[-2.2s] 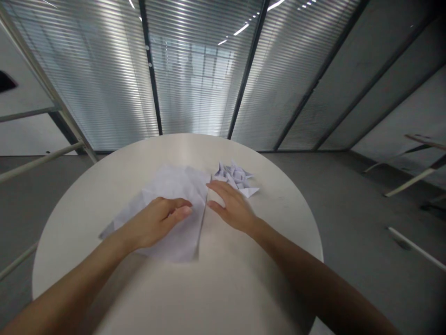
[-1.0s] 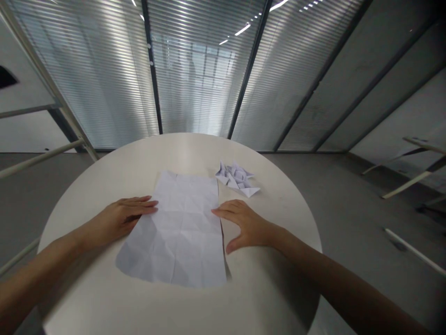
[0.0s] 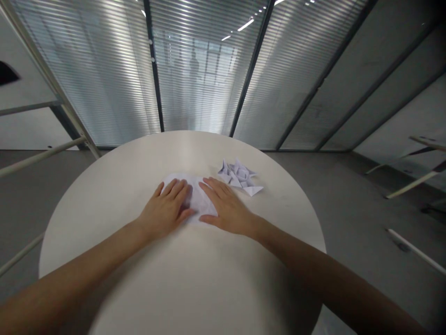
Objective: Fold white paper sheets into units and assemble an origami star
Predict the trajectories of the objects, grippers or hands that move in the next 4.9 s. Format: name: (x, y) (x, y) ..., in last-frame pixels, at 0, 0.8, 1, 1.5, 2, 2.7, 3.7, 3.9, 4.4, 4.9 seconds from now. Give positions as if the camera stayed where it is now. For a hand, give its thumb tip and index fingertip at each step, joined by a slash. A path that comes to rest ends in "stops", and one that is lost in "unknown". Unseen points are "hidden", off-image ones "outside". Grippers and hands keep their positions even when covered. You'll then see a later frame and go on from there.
white paper sheet: (193, 196) (200, 203) (205, 204) (200, 205) (198, 204) (200, 193) (193, 201) (194, 201) (196, 201) (197, 198)
left hand: (192, 211)/(189, 188) (189, 217)/(188, 187) (190, 214)/(193, 197) (186, 223)/(194, 215) (175, 215)/(187, 211) (182, 203)/(178, 195) (187, 214)/(192, 193) (185, 215)/(188, 191) (184, 216)/(185, 187) (185, 216)/(187, 183)
right hand: (201, 219)/(201, 188) (224, 247)/(210, 220) (218, 246)/(209, 222) (197, 250)/(198, 237) (224, 242)/(207, 207) (215, 203)/(222, 179) (198, 212)/(196, 192) (207, 210)/(202, 193) (211, 212)/(208, 192) unknown

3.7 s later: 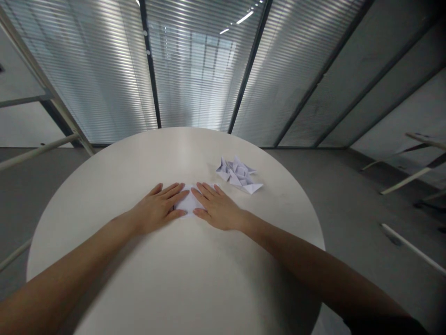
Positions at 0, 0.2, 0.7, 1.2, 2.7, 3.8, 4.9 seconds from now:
white paper sheet: (190, 200) (192, 200) (193, 200) (195, 197) (195, 195) (181, 185) (190, 192)
left hand: (184, 214)/(190, 192) (182, 215)/(185, 189) (181, 216)/(182, 186) (182, 217)/(184, 182) (186, 205)/(184, 176) (190, 217)/(200, 193) (188, 212)/(197, 193)
right hand: (195, 212)/(193, 191) (205, 210)/(200, 192) (209, 211)/(207, 191) unknown

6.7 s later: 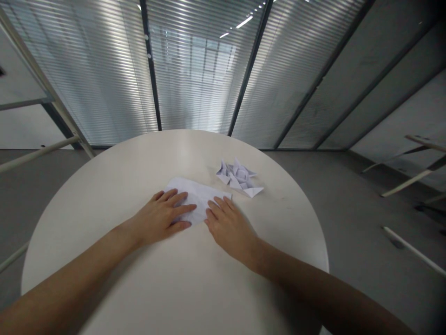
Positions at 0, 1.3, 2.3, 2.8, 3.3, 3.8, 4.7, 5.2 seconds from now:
white paper sheet: (196, 202) (196, 205) (198, 206) stops
left hand: (187, 223)/(195, 208) (181, 233)/(193, 224) (199, 226)/(191, 216) (203, 232)/(194, 211) (189, 208)/(186, 208) (188, 207)/(187, 186) (192, 219)/(188, 216) (191, 219)/(191, 216)
right hand: (207, 222)/(205, 216) (206, 225)/(207, 209) (204, 224)/(204, 209) (205, 223)/(212, 203) (213, 204)/(211, 197) (213, 205)/(208, 188) (212, 217)/(204, 211) (215, 217)/(199, 209)

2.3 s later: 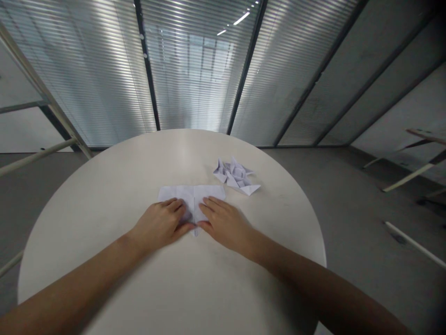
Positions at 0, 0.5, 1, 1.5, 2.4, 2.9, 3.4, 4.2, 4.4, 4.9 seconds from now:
white paper sheet: (193, 206) (195, 206) (194, 210) (194, 210) (193, 207) (192, 209) (194, 209) (192, 219) (193, 221) (190, 224)
left hand: (194, 225)/(187, 215) (198, 231)/(189, 211) (184, 208)/(182, 208) (183, 207)/(182, 186) (187, 218)/(184, 216) (186, 218)/(187, 215) (174, 211)/(165, 216) (170, 215)/(172, 192) (170, 217)/(170, 204) (174, 211)/(177, 193)
right hand: (199, 223)/(199, 208) (200, 222)/(208, 202) (209, 203)/(206, 196) (209, 204)/(203, 187) (207, 216)/(199, 210) (210, 216)/(195, 208) (218, 210)/(218, 211) (213, 224)/(208, 192) (214, 227)/(209, 200) (213, 222)/(216, 214)

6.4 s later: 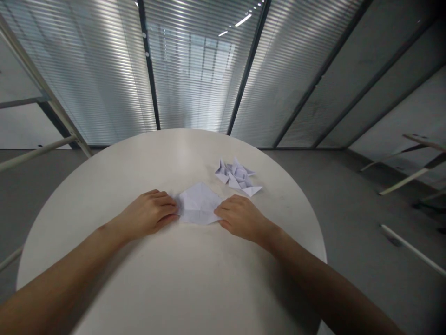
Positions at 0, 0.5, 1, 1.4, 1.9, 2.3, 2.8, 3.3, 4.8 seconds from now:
white paper sheet: (198, 205) (198, 202) (201, 198) (205, 197) (208, 200) (209, 201) (206, 199) (202, 184) (209, 199)
left hand: (178, 216)/(180, 214) (177, 209)/(175, 211) (180, 207)/(190, 201) (193, 232)/(201, 207) (188, 236)/(199, 207) (188, 233)/(197, 207) (191, 215)/(194, 207) (189, 196)/(185, 199) (207, 219)/(208, 224)
right hand: (220, 219)/(222, 219) (219, 208)/(218, 207) (219, 206)/(211, 199) (215, 215)/(201, 210) (230, 214)/(222, 215) (238, 215)/(234, 220) (230, 203)/(225, 205) (231, 203)/(222, 197) (216, 204)/(216, 192)

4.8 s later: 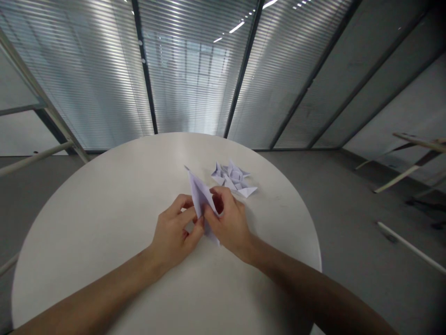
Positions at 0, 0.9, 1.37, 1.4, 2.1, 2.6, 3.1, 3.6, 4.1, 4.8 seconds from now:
white paper sheet: (202, 200) (197, 215) (194, 214) (194, 214) (195, 213) (195, 212) (195, 211) (195, 211) (193, 213) (194, 219)
left hand: (200, 219)/(201, 225) (175, 209)/(176, 208) (169, 213)/(181, 215) (168, 213)/(181, 216) (176, 222)/(191, 219) (174, 222)/(185, 222) (190, 234)/(197, 224) (190, 229)/(195, 225) (187, 217)/(191, 220) (182, 211)/(186, 208)
right hand: (209, 205)/(209, 194) (215, 205)/(215, 206) (215, 215)/(207, 216) (215, 216)/(206, 216) (206, 224)/(199, 224) (205, 231)/(195, 229) (212, 222)/(202, 218) (205, 229)/(202, 217) (204, 220)/(203, 218) (209, 211)/(204, 208)

